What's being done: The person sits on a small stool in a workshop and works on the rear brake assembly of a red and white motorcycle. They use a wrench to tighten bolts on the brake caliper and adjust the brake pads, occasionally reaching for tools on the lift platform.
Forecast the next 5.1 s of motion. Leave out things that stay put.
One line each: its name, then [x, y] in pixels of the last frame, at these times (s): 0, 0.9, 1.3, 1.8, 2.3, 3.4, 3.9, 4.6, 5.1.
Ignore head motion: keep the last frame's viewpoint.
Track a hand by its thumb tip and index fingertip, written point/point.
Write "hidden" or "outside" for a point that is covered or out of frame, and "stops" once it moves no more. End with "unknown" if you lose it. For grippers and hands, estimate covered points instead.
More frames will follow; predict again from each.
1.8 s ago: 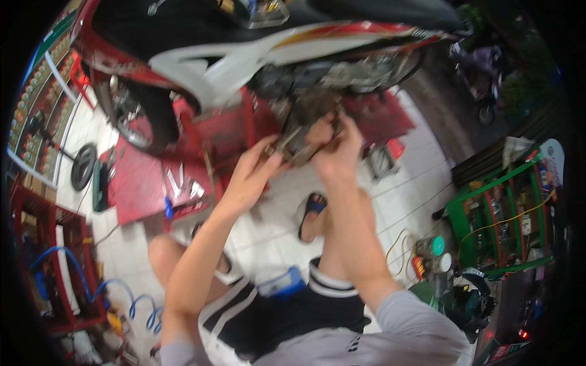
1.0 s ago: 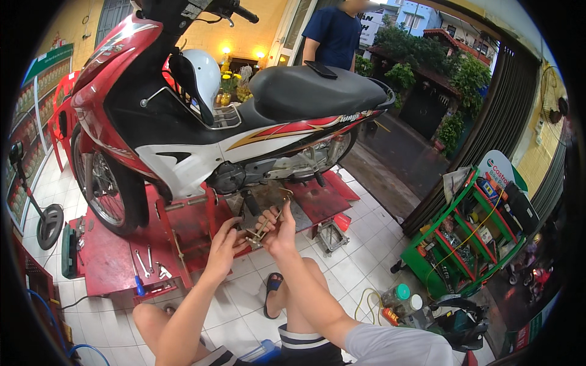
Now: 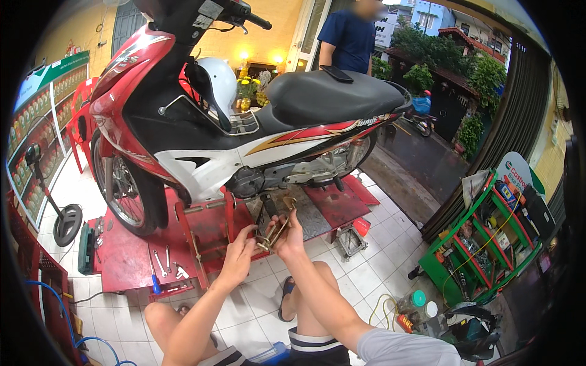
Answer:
brass-colored metal bracket: [279, 227] [282, 231] [283, 228] [284, 229] [284, 225] [282, 229] [278, 228] [291, 223] [292, 224]
left hand: [260, 242]/[258, 226] [258, 237]/[258, 223] [258, 236]/[258, 221] [260, 244]/[254, 235] [254, 246]/[250, 239] [266, 244]/[267, 230] [252, 240]/[258, 228] [263, 240]/[266, 224] [261, 239]/[258, 225]
right hand: [297, 210]/[286, 222] [297, 213]/[284, 224] [301, 211]/[289, 223] [303, 207]/[285, 212] [296, 207]/[280, 210] [300, 210]/[287, 224] [295, 210]/[288, 222] [296, 211]/[293, 223] [304, 209]/[299, 221]

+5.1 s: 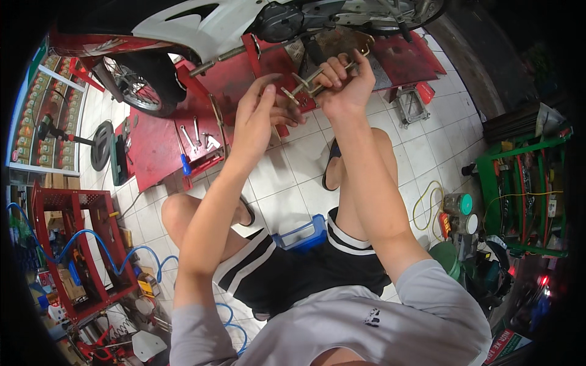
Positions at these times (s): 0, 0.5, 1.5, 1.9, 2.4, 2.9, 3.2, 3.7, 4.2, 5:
brass-colored metal bracket: [339, 71] [335, 67] [328, 73] [327, 72] [310, 63] [286, 74] [287, 73] [283, 75] stops
long steel bolt: [300, 89] [299, 84] [296, 93] [294, 92] [288, 100] [285, 112] [282, 111] [280, 117] [277, 114] [275, 117]
left hand: [287, 93]/[284, 73] [281, 87]/[281, 74] [293, 105]/[279, 71] [292, 104]/[281, 72] [289, 111]/[290, 98] [285, 119]/[290, 109] [289, 117]/[287, 107] [287, 122]/[287, 109] stops
right hand: [356, 52]/[349, 67] [353, 47]/[347, 61] [343, 48]/[339, 63] [341, 48]/[336, 63] [303, 56]/[308, 69] [276, 76]/[280, 78] [277, 73]/[285, 80] [274, 80]/[275, 82] [273, 74]/[272, 76] [271, 76]/[267, 74]

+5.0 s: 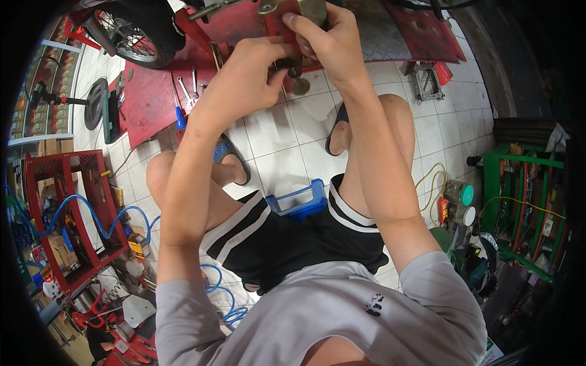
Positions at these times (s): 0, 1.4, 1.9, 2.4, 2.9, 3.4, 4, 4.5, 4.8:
brass-colored metal bracket: [302, 20] [308, 16] [307, 15] [311, 14] [352, 10] [356, 35] [347, 28] [329, 22] [317, 21]
long steel bolt: [289, 64] [288, 60] [289, 61] [290, 58] [282, 54] [298, 49] [289, 50] [275, 49] [259, 53]
left hand: [300, 72]/[304, 56] [294, 68]/[300, 57] [291, 69]/[300, 56] [290, 67]/[302, 56] [303, 67]/[291, 52] [308, 60]/[303, 54] [298, 50]/[292, 46] [284, 52]/[281, 48] [264, 50]/[262, 45]
right hand: [291, 16]/[286, 15] [294, 14]/[289, 13] [293, 15]/[290, 14] [294, 15]/[303, 25] outside/[349, 14] [370, 8]/[361, 24] [360, 4]/[353, 15] outside/[336, 7] outside/[324, 7]

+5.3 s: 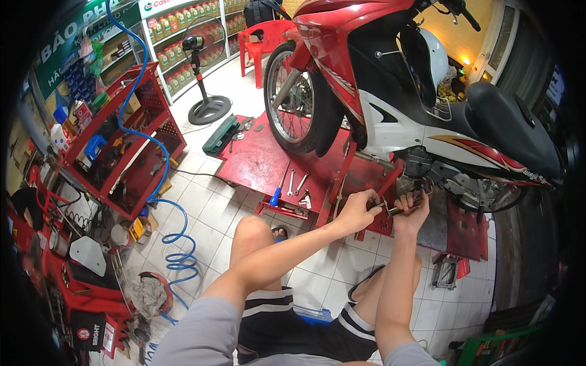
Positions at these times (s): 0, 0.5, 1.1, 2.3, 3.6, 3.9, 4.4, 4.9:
brass-colored metal bracket: [411, 202] [427, 212] [436, 229] [432, 227] [422, 219] [430, 222] stops
long steel bolt: [378, 205] [402, 213] [409, 223] [404, 226] [300, 179] [288, 226] [293, 207] [299, 188]
left hand: [380, 204]/[379, 202] [402, 214]/[399, 221] [414, 227]/[411, 227] [408, 226]/[404, 234] [300, 168]/[302, 171] [286, 221]/[287, 225] [289, 181]/[288, 184] [289, 183]/[282, 182]
right hand: [423, 190]/[417, 196] [439, 202]/[435, 207] [453, 218]/[447, 223] [449, 216]/[444, 222] [437, 212]/[426, 206] [445, 218]/[434, 211] unknown

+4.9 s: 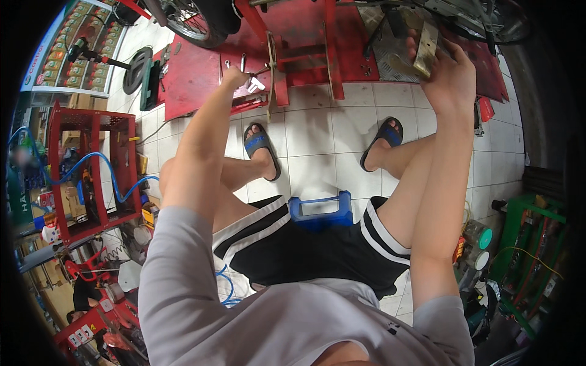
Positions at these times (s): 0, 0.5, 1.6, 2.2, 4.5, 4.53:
brass-colored metal bracket: [425, 50] [434, 65] [466, 76] [475, 68] [240, 80] [240, 80]
long steel bolt: [256, 74] [267, 68] [361, 65] [435, 80] hidden hidden
left hand: [242, 76]/[236, 79] [265, 68]/[262, 63] [368, 70]/[359, 68] [431, 59]/[435, 69] [262, 31]/[259, 34] [268, 29]/[266, 32]
right hand: [445, 43]/[419, 33] [448, 55]/[428, 49] [494, 76]/[482, 62] [479, 56]/[471, 59] [377, 105]/[373, 93] [379, 102]/[375, 89]

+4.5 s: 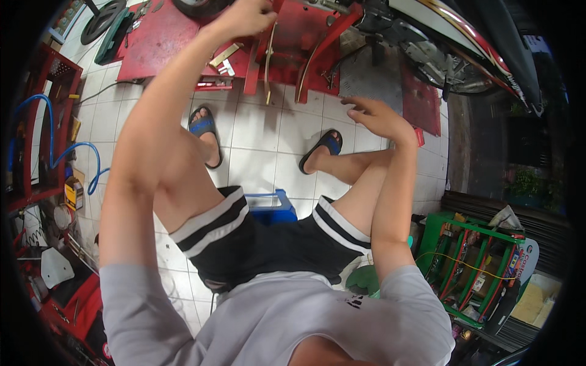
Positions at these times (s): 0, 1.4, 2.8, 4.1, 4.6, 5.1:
left hand: [280, 18]/[272, 20] [308, 36]/[306, 43] stops
right hand: [353, 113]/[348, 101] [324, 43]/[323, 38] [328, 41]/[324, 41] [323, 39]/[320, 39] stops

